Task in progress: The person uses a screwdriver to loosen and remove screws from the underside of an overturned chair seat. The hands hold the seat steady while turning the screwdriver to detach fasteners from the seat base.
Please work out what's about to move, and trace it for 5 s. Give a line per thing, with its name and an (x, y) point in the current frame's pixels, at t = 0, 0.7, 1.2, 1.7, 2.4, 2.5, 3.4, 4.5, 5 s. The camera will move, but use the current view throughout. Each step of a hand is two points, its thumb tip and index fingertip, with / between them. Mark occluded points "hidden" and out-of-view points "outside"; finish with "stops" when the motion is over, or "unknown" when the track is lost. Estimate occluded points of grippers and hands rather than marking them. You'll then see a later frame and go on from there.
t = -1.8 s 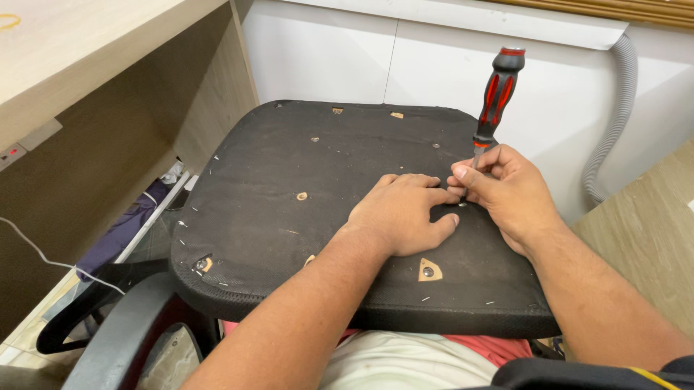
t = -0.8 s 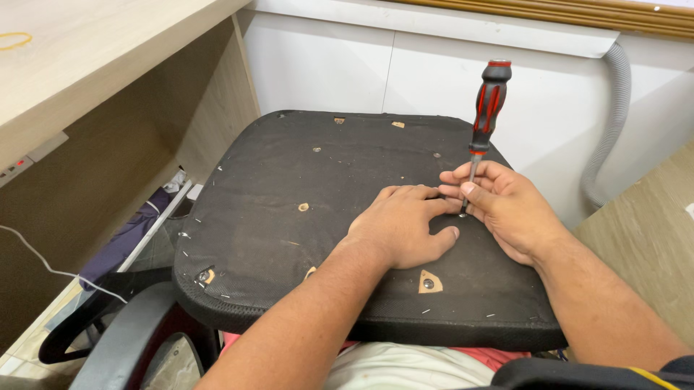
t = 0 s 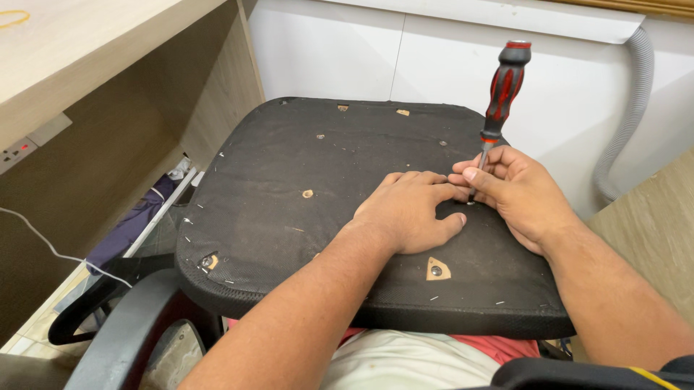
red and black screwdriver: (493, 125) (500, 122) (508, 120) (519, 121) (497, 122) (496, 123) (523, 106) (502, 119) (501, 123)
left hand: (461, 222)/(462, 196) (469, 208)/(465, 191) (480, 197)/(468, 191) (481, 197)/(462, 187) (477, 199)/(464, 198) (474, 201)/(463, 198) (475, 201)/(471, 207) (473, 195)/(473, 192) (476, 195)/(472, 193)
right hand: (472, 168)/(469, 166) (477, 167)/(462, 160) (480, 156)/(467, 161) (490, 152)/(476, 159) (504, 147)/(481, 161) (502, 148)/(480, 161) (519, 137)/(499, 145) (488, 152)/(474, 151) (488, 155)/(475, 156)

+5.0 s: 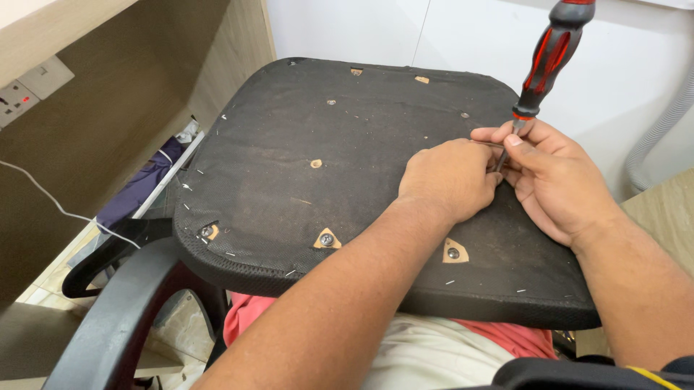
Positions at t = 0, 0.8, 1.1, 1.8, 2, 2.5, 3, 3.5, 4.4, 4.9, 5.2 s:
red and black screwdriver: (531, 96) (545, 96) (539, 98) (549, 94) (544, 97) (546, 97) (536, 95) (538, 98) (547, 91) (566, 86) (552, 89)
right hand: (512, 134)/(498, 134) (515, 127)/(489, 137) (508, 131)/(483, 141) (513, 126)/(486, 138) (511, 129)/(486, 142) (509, 127)/(485, 142) (508, 129)/(488, 139) (509, 129)/(489, 138) (532, 122)/(513, 129) (535, 124)/(527, 119) (515, 136)/(517, 126)

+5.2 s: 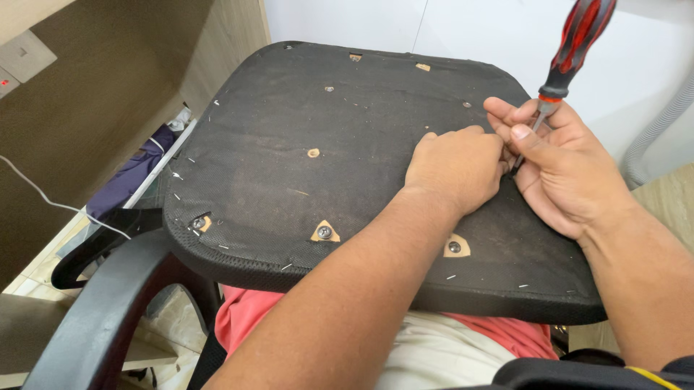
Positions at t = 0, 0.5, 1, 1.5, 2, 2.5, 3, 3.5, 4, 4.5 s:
red and black screwdriver: (558, 79) (551, 80) (549, 78) (550, 76) (537, 84) (549, 85) (549, 86) (574, 96) (544, 87) (537, 86)
left hand: (499, 167)/(489, 168) (498, 170)/(489, 169) (496, 168)/(486, 172) (491, 170)/(488, 165) (498, 170)/(487, 171) (507, 160)/(504, 148) (510, 154)/(506, 150) (519, 160)/(515, 150) (508, 165)/(500, 157) (499, 169)/(491, 158)
right hand: (518, 129)/(521, 118) (498, 131)/(516, 125) (499, 125)/(508, 122) (512, 116)/(500, 118) (502, 131)/(500, 132) (520, 123)/(508, 124) (522, 118)/(508, 119) (529, 112)/(503, 121) (512, 116)/(492, 122) (510, 117)/(495, 120)

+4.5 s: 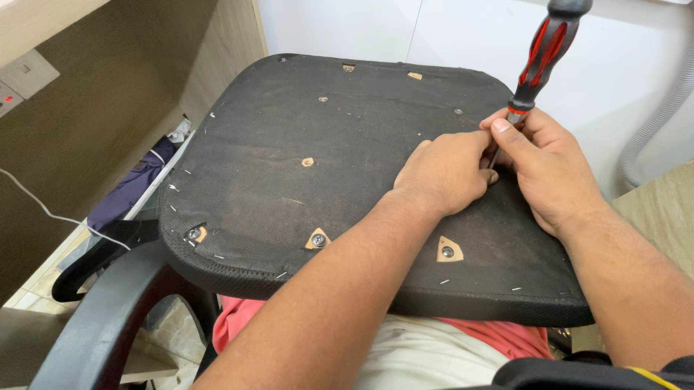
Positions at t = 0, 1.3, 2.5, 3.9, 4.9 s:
red and black screwdriver: (526, 92) (521, 88) (523, 90) (522, 90) (553, 87)
left hand: (492, 174)/(484, 163) (493, 177)/(473, 179) (491, 178)/(471, 178) (498, 177)/(473, 168) (496, 167)/(473, 156)
right hand: (501, 123)/(487, 126) (496, 128)/(490, 139) (498, 126)/(490, 136) (496, 125)/(488, 134) (516, 115)/(496, 129)

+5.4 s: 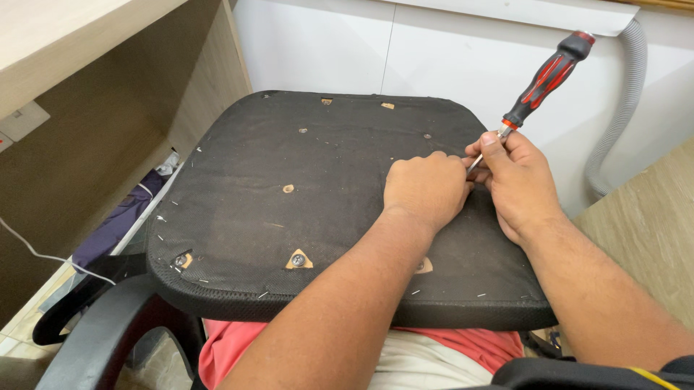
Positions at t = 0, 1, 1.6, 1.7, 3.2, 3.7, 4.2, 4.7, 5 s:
red and black screwdriver: (522, 109) (525, 112) (522, 112) (522, 111) (417, 116) (382, 113) (358, 117) (322, 120) (311, 117)
small metal screw: hidden hidden hidden hidden (356, 188) (306, 194) hidden hidden hidden
left hand: (461, 187)/(447, 184) (459, 191)/(445, 186) (471, 200)/(451, 198) (468, 195)/(454, 190) (375, 197)/(369, 192) (315, 179)/(317, 177) (273, 167)/(279, 168) (275, 186)/(275, 174) (278, 187)/(272, 187)
right hand: (488, 136)/(473, 151) (492, 135)/(480, 145) (491, 136)/(479, 145) (491, 136)/(479, 145) (401, 148)/(394, 159) (365, 145)/(358, 154) (327, 139)/(321, 151) (295, 147)/(293, 160) (287, 147)/(289, 158)

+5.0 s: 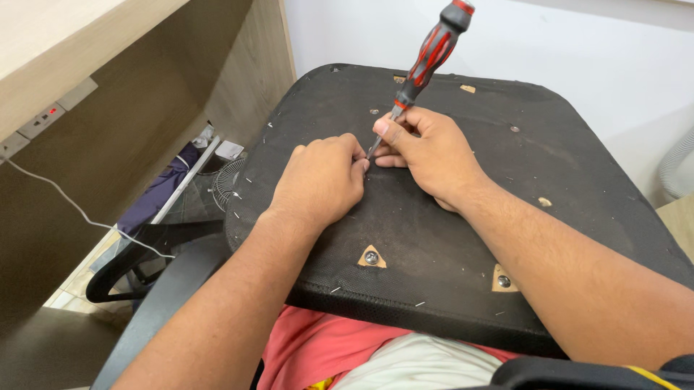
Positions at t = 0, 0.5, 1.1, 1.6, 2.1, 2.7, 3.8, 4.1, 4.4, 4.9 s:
red and black screwdriver: (410, 90) (389, 93) (398, 92) (402, 90) (392, 93) (399, 90) (407, 88) stops
left hand: (364, 164)/(355, 163) (369, 171)/(350, 170) (377, 184)/(371, 172) (362, 186)/(362, 182) (367, 188)/(356, 175) (330, 195)/(326, 177) (372, 153)/(374, 142) (371, 176)/(379, 163) (366, 169)/(367, 157) (373, 174)/(357, 162)
right hand: (380, 121)/(377, 133) (369, 131)/(368, 136) (382, 126)/(381, 131) (383, 129)/(382, 132) (374, 136)/(373, 139) (377, 133)/(376, 137) (389, 128)/(385, 133) stops

